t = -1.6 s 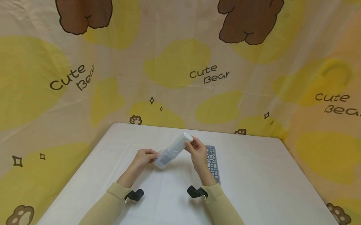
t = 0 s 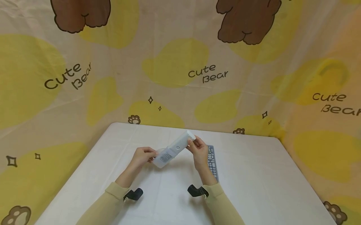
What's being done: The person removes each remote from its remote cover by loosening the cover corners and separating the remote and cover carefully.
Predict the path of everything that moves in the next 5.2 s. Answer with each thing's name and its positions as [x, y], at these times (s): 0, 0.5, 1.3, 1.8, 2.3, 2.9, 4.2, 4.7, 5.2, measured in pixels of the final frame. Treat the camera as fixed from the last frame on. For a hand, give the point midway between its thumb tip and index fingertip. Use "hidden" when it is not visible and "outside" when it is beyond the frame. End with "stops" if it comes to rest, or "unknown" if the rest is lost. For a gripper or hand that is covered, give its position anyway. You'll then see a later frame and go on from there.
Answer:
white remote control: [176, 148] [177, 147] [173, 147] [169, 148] stops
clear silicone remote cover: [162, 157] [162, 155] [158, 150] [154, 147] [153, 144] [152, 143] [150, 142] stops
left hand: [154, 154] [154, 152] [149, 148] [145, 145] [143, 142] [140, 141] [138, 140] stops
right hand: [187, 138] [188, 138] [185, 138] [182, 142] [177, 151] stops

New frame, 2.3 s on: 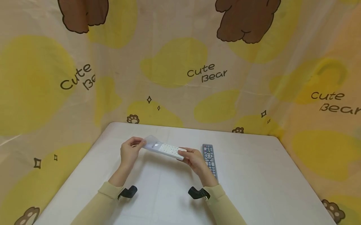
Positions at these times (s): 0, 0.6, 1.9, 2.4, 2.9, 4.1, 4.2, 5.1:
clear silicone remote cover: [152, 143] [151, 143] [149, 141] [148, 140] [148, 140] [146, 140] stops
left hand: [142, 141] [139, 140] [137, 139] [136, 139] [135, 138] [132, 137] stops

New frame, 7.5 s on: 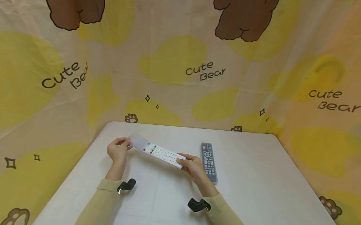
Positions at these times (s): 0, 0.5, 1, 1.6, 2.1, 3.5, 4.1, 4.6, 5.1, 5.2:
white remote control: [165, 154] [174, 151] [174, 151] [175, 152] [170, 155] [161, 158] stops
clear silicone remote cover: [138, 142] [126, 143] [129, 147] [135, 151] [138, 152] [142, 152] stops
left hand: [126, 139] [112, 141] [115, 142] [126, 143] [130, 143] [138, 144] [137, 144] [137, 140] [171, 138] [177, 140]
right hand: [175, 157] [184, 156] [181, 155] [179, 156] [176, 163] [163, 169] [161, 169] [166, 163] [204, 150] [209, 150]

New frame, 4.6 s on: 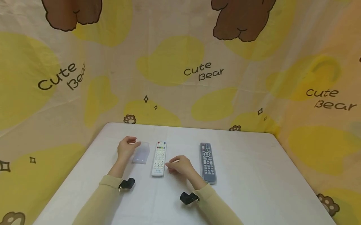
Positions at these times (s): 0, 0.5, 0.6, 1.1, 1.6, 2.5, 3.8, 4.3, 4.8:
black remote in translucent cover: [207, 162] [207, 162] [207, 162] [207, 162] [208, 162] [209, 156] [208, 153] [209, 157] [208, 162]
left hand: [136, 141] [170, 138] [176, 141] [194, 155] [200, 159] [202, 153] [202, 150] [202, 152] [201, 156]
right hand: [166, 164] [203, 150] [208, 150] [213, 159] [211, 160] [212, 153] [214, 149] [212, 151] [211, 156]

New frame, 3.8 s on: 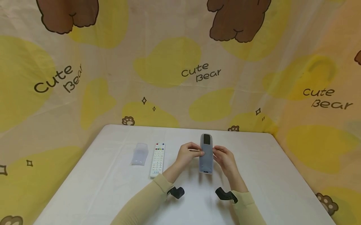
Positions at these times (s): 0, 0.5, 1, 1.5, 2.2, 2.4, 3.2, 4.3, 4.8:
black remote in translucent cover: [206, 154] [207, 157] [207, 163] stops
left hand: [200, 151] [201, 153] [200, 157] [199, 159] [200, 162] [199, 161] [199, 149] [200, 146] [201, 144]
right hand: [212, 149] [211, 152] [209, 157] [209, 159] [210, 161] [210, 161] [210, 161] [210, 158] [211, 155]

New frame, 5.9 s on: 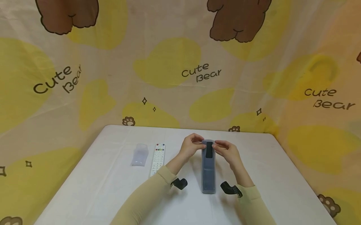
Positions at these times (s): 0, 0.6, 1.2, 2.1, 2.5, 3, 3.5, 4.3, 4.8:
black remote in translucent cover: [209, 166] [209, 166] [210, 167] [210, 167] [210, 167] [211, 166] [211, 165] [212, 161] [212, 158]
left hand: [203, 143] [204, 143] [205, 144] [205, 144] [206, 143] [206, 143] [205, 142] [206, 137] [206, 136]
right hand: [213, 144] [213, 142] [215, 142] [216, 142] [216, 141] [216, 141] [216, 140] [217, 137] [218, 136]

